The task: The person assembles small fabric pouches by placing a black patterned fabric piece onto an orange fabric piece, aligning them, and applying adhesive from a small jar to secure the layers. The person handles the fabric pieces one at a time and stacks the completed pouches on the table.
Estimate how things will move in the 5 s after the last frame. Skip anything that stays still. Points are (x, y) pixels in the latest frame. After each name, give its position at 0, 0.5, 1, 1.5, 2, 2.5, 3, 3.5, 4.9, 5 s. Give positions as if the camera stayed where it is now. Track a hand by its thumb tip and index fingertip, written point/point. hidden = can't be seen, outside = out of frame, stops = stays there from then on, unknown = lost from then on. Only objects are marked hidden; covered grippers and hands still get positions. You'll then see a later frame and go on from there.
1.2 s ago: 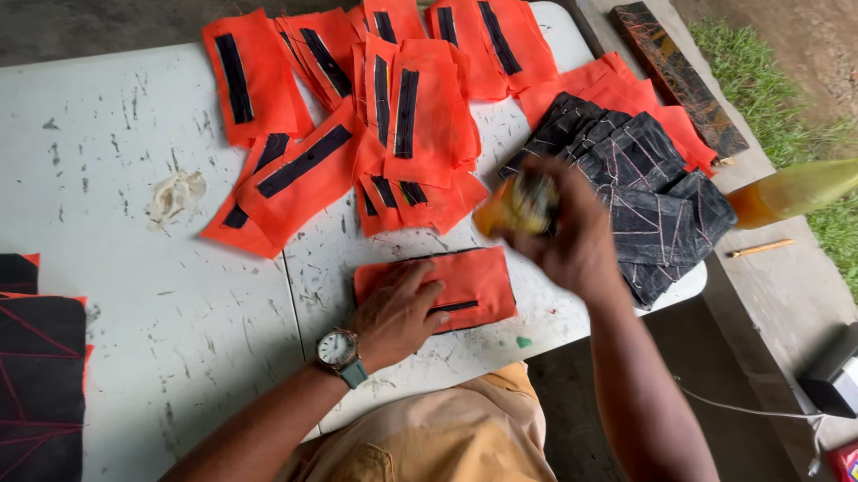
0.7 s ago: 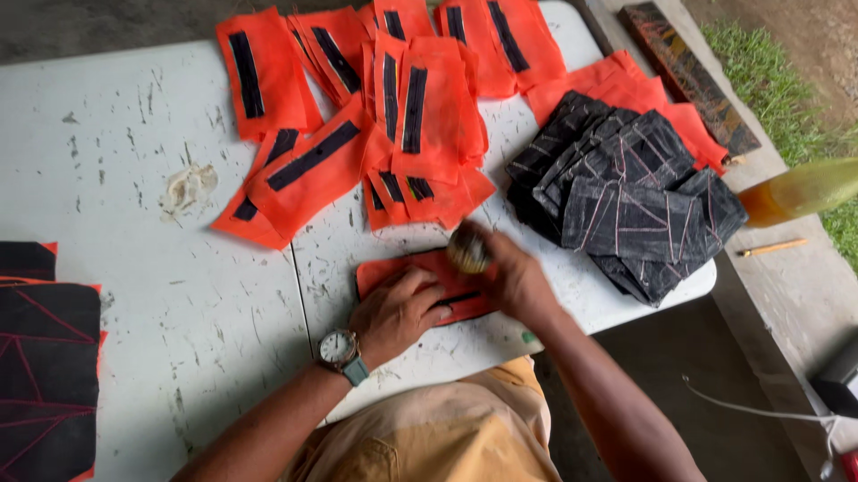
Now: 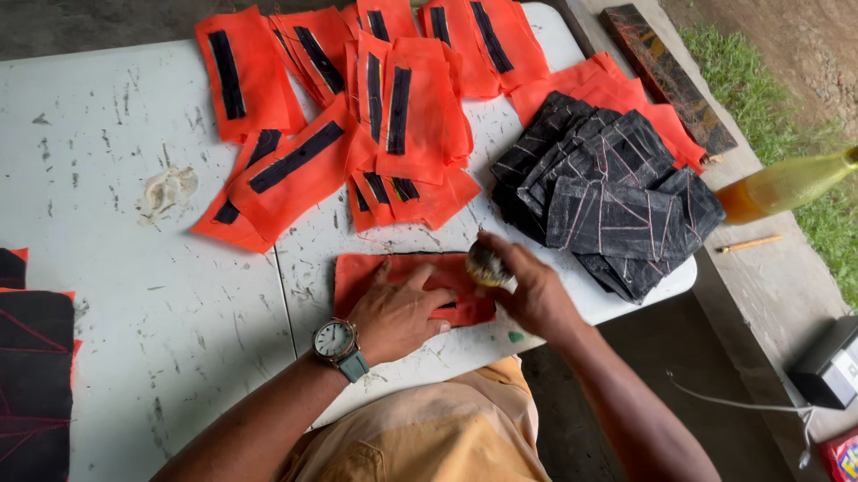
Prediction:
small yellow adhesive jar: (489, 265) (499, 303) (533, 263) (500, 304) (466, 252) (456, 324) (424, 376) (473, 231) (508, 297) (508, 245)
orange fabric pouch with thin black zipper slit: (416, 289) (416, 289) (462, 284) (421, 289) (410, 287) (417, 282) (414, 289) (412, 279) (437, 271) (437, 265)
left hand: (434, 326)/(446, 296) (438, 326)/(451, 282) (419, 328)/(437, 272) (414, 325)/(424, 261) (400, 319)/(431, 240) (408, 318)/(433, 238) (405, 320)/(432, 238) (405, 316)/(433, 239) (432, 310)/(450, 277) (424, 312)/(445, 277)
right hand: (479, 276)/(483, 218) (491, 306)/(488, 250) (519, 295)/(544, 236) (490, 340)/(516, 280) (461, 269)/(466, 216) (457, 340)/(447, 285) (444, 370)/(419, 321) (463, 268)/(466, 219) (503, 307)/(509, 250) (498, 280)/(507, 224)

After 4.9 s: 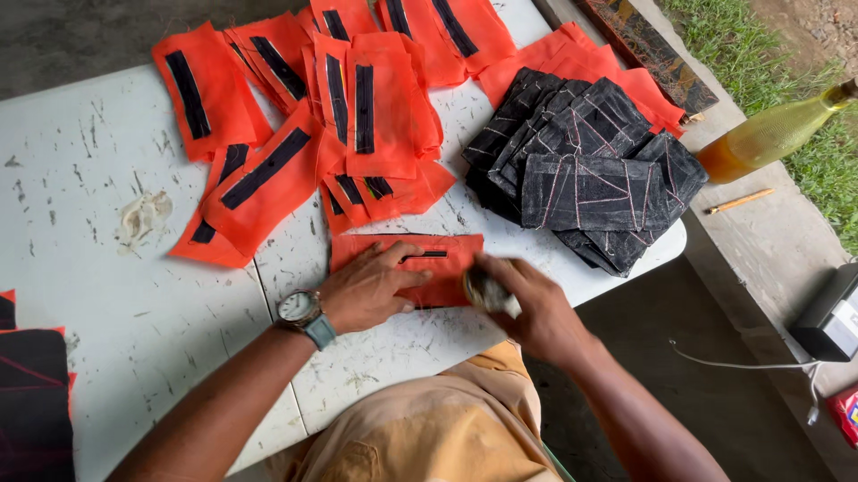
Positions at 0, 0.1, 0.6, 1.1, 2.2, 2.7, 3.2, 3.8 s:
small yellow adhesive jar: (488, 289) (483, 237) (468, 229) (491, 279) (430, 288) (463, 229) (409, 322) (443, 259)
left hand: (414, 308)/(430, 273) (408, 310)/(426, 273) (401, 302)/(441, 268) (398, 301)/(439, 267) (388, 322)/(416, 245) (369, 342)/(411, 246) (366, 337)/(408, 235) (352, 361)/(409, 260)
right hand: (485, 299)/(484, 242) (477, 273)/(479, 216) (467, 257)/(470, 200) (475, 289)/(471, 231) (434, 306)/(427, 243) (445, 272)/(445, 219) (425, 328)/(405, 275) (443, 281)/(435, 226)

